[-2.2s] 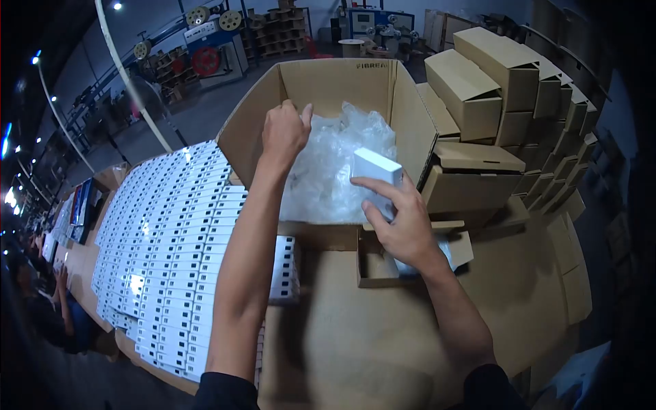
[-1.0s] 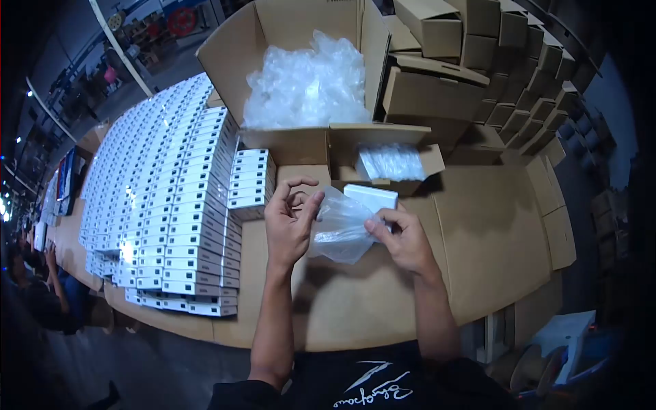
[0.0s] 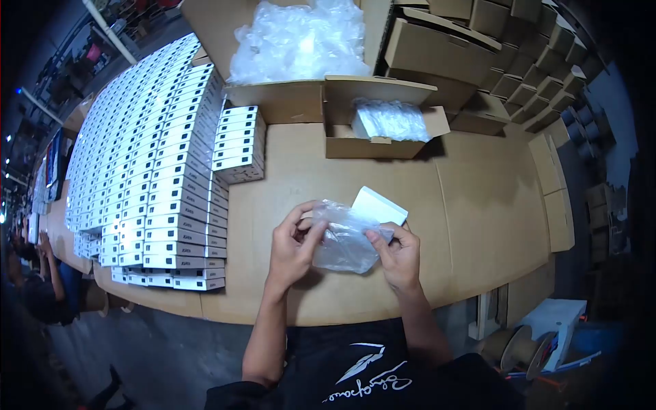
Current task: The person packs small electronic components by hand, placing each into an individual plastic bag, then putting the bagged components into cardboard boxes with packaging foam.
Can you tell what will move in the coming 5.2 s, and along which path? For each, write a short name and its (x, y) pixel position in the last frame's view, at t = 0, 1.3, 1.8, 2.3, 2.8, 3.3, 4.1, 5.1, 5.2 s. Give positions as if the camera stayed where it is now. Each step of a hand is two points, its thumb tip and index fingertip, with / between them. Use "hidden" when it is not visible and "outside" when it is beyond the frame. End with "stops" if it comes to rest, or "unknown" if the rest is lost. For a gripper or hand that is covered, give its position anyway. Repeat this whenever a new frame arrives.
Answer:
white square electronic device: (378, 211) (381, 211) (388, 211) (405, 203) (402, 193) (419, 154) (361, 177) (353, 182) (351, 183)
clear plastic bag: (344, 239) (358, 227) (354, 225) (364, 196) (363, 190) (356, 205) (358, 206) (353, 181) (351, 182)
left hand: (328, 227)/(320, 204) (361, 200)/(368, 179) (358, 189)/(362, 159) (336, 176)/(310, 144) (364, 215)/(350, 185) (362, 222)/(353, 201) (351, 205)/(350, 190) (320, 177)/(325, 154) (316, 175)/(326, 154)
right hand: (367, 236)/(369, 228) (365, 234)/(374, 230) (374, 231)/(381, 225) (387, 210)/(383, 208) (385, 212)/(388, 205) (428, 162)/(440, 137) (377, 158)/(380, 153) (384, 182)/(383, 175) (382, 182)/(381, 175)

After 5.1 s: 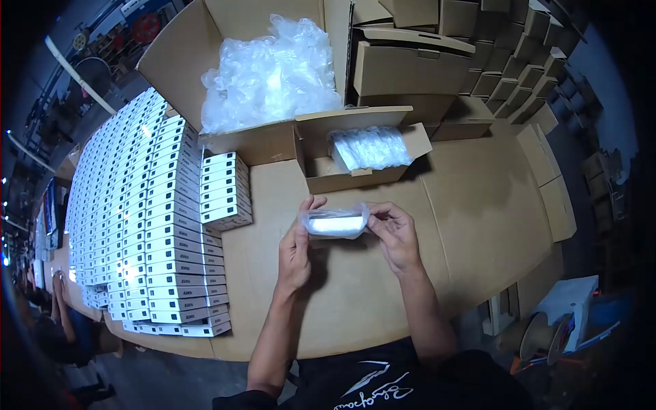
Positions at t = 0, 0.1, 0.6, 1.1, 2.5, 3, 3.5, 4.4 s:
white square electronic device: (336, 223) (334, 225) (338, 230) (330, 229) (343, 186) (337, 147) (337, 153) (333, 152)
clear plastic bag: (336, 222) (334, 223) (338, 229) (328, 226) (342, 185) (337, 146) stops
left hand: (302, 225)/(306, 198) (297, 224)/(307, 197) (326, 235)/(325, 216) (304, 220)/(316, 220) (320, 208)/(314, 175) (324, 220)/(312, 182) (322, 220)/(308, 180) (231, 246)/(216, 224)
right hand: (368, 218)/(366, 211) (366, 218)/(364, 211) (354, 240)/(353, 215) (376, 225)/(376, 217) (364, 192)/(364, 177) (343, 164)/(347, 157) (339, 168)/(342, 161) (275, 245)/(261, 215)

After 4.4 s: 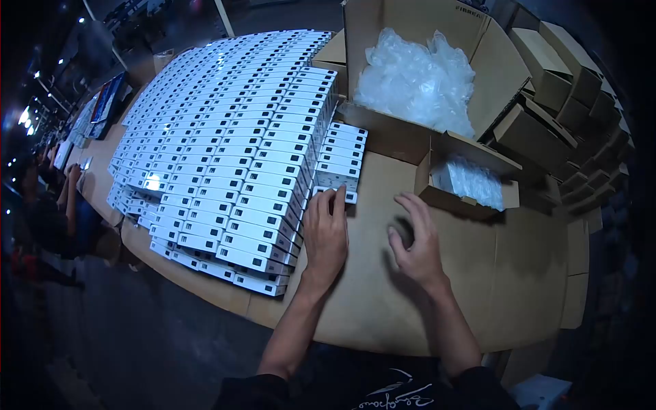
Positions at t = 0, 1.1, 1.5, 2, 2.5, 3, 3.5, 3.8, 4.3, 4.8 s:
white square electronic device: (333, 193) (478, 122) (472, 59) (464, 99) (476, 233) (450, 265) (450, 273) (454, 252) stops
clear plastic bag: hidden hidden (419, 46) (447, 117) (443, 239) (433, 274) (430, 261) (438, 249) (435, 257) (433, 236)
left hand: (341, 215)/(341, 188) (420, 73)/(417, 61) (407, 29)/(401, 28) (438, 92)/(433, 87) (407, 235)/(422, 232) (425, 261)/(424, 272) (409, 245)/(411, 245) (449, 244)/(448, 223) (443, 235)/(439, 229) (429, 246)/(422, 239)
right hand: (395, 231)/(399, 200) (475, 145)/(468, 129) (455, 69)/(460, 52) (461, 115)/(468, 118) (463, 248)/(461, 250) (435, 282)/(439, 276) (432, 286)/(436, 279) (440, 271)/(448, 270) (442, 272)/(448, 267) (445, 262)/(445, 264)

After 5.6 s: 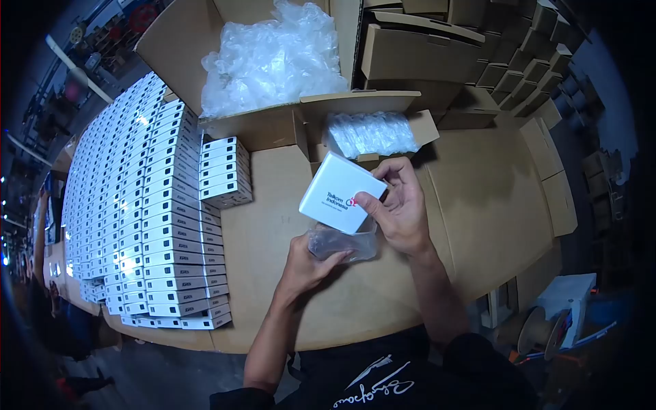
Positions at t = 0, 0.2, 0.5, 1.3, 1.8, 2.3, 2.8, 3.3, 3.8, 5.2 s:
white square electronic device: (342, 194) (347, 205) (343, 216) (341, 235) (346, 239) (348, 229) (332, 222) (327, 230) (341, 231) (324, 140)
clear plastic bag: (342, 244) (339, 241) (343, 243) (339, 239) (344, 239) (343, 229) (330, 219) (325, 230) (339, 233) (325, 138)
left hand: (348, 253)/(343, 239) (344, 249)/(337, 230) (348, 251)/(339, 226) (309, 235)/(316, 205) (306, 231)/(314, 201) (337, 233)/(334, 211) (304, 213)/(315, 215) (291, 216)/(305, 219) (335, 233)/(332, 222) (323, 218)/(312, 184)
right hand: (359, 197)/(375, 173) (361, 198)/(371, 178) (354, 202)/(359, 188) (374, 224)/(369, 217) (379, 229)/(377, 225) (354, 238)/(353, 220) (370, 225)/(371, 219) (348, 237)/(346, 224) (361, 236)/(360, 225) (332, 152)/(336, 147)

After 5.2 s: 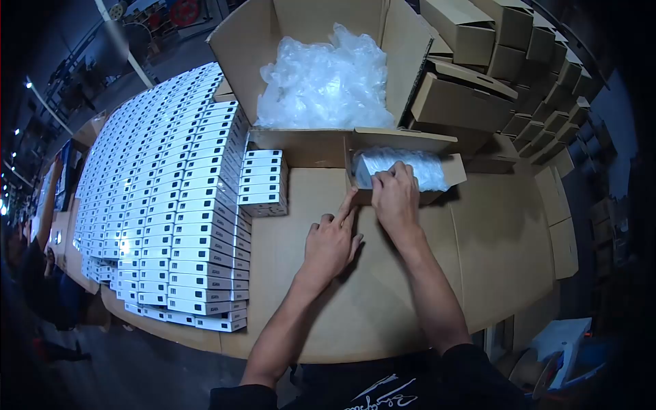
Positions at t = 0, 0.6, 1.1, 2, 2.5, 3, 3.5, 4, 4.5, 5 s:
white square electronic device: (260, 201) (259, 205) (269, 216) (367, 162) (382, 124) (362, 200) (392, 238) (408, 232) (398, 256) (404, 245)
clear plastic bag: hidden hidden hidden hidden (302, 74) (357, 236) (371, 246) (383, 254) (374, 246) (374, 245)
left hand: (356, 240)/(352, 208) (278, 233)/(264, 205) (275, 240)/(270, 228) (304, 101)/(303, 85) (293, 80)/(294, 79) (340, 228)/(342, 218) (363, 259)/(365, 255) (356, 268)/(355, 266) (365, 254)/(359, 252) (360, 255)/(328, 239)
right hand: (375, 182)/(377, 177) (345, 211)/(342, 177) (280, 232)/(278, 207) (372, 167)/(365, 165) (384, 142)/(376, 126) (378, 237)/(369, 221) (373, 272)/(386, 263) (409, 250)/(401, 251) (380, 272)/(383, 260) (388, 260)/(393, 258)

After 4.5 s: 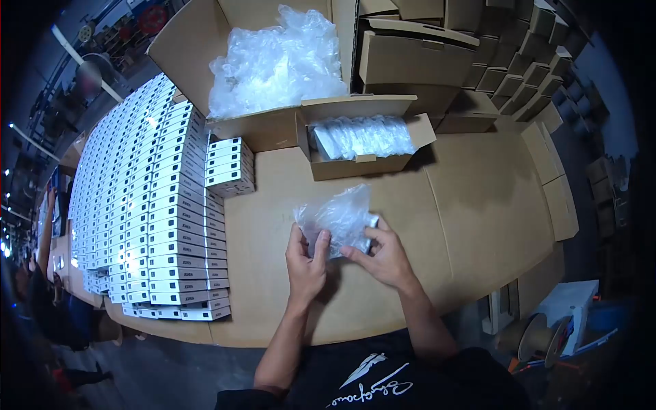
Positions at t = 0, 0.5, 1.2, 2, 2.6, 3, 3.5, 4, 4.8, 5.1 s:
white square electronic device: (367, 228) (373, 216) (373, 207) (347, 182) (369, 196) (349, 212) (328, 213) (336, 218) (341, 234) (331, 225)
clear plastic bag: (335, 219) (334, 219) (333, 209) (346, 232) (346, 238) (348, 237) (336, 232) (335, 223) (340, 233) (330, 222)
left hand: (324, 229)/(319, 227) (318, 230)/(282, 217) (342, 233)/(322, 199) (345, 245)/(339, 229) (345, 248)/(340, 230) (348, 249)/(339, 226) (307, 226)/(321, 216) (302, 225)/(307, 199) (319, 231)/(329, 226) (305, 221)/(314, 220)
right hand: (346, 247)/(350, 234) (353, 233)/(361, 230) (352, 223)/(358, 219) (369, 185)/(388, 167) (390, 181)/(398, 167) (359, 193)/(368, 180) (367, 198)/(365, 187) (368, 213)/(365, 208) (355, 237)/(352, 229) (377, 220)/(382, 212)

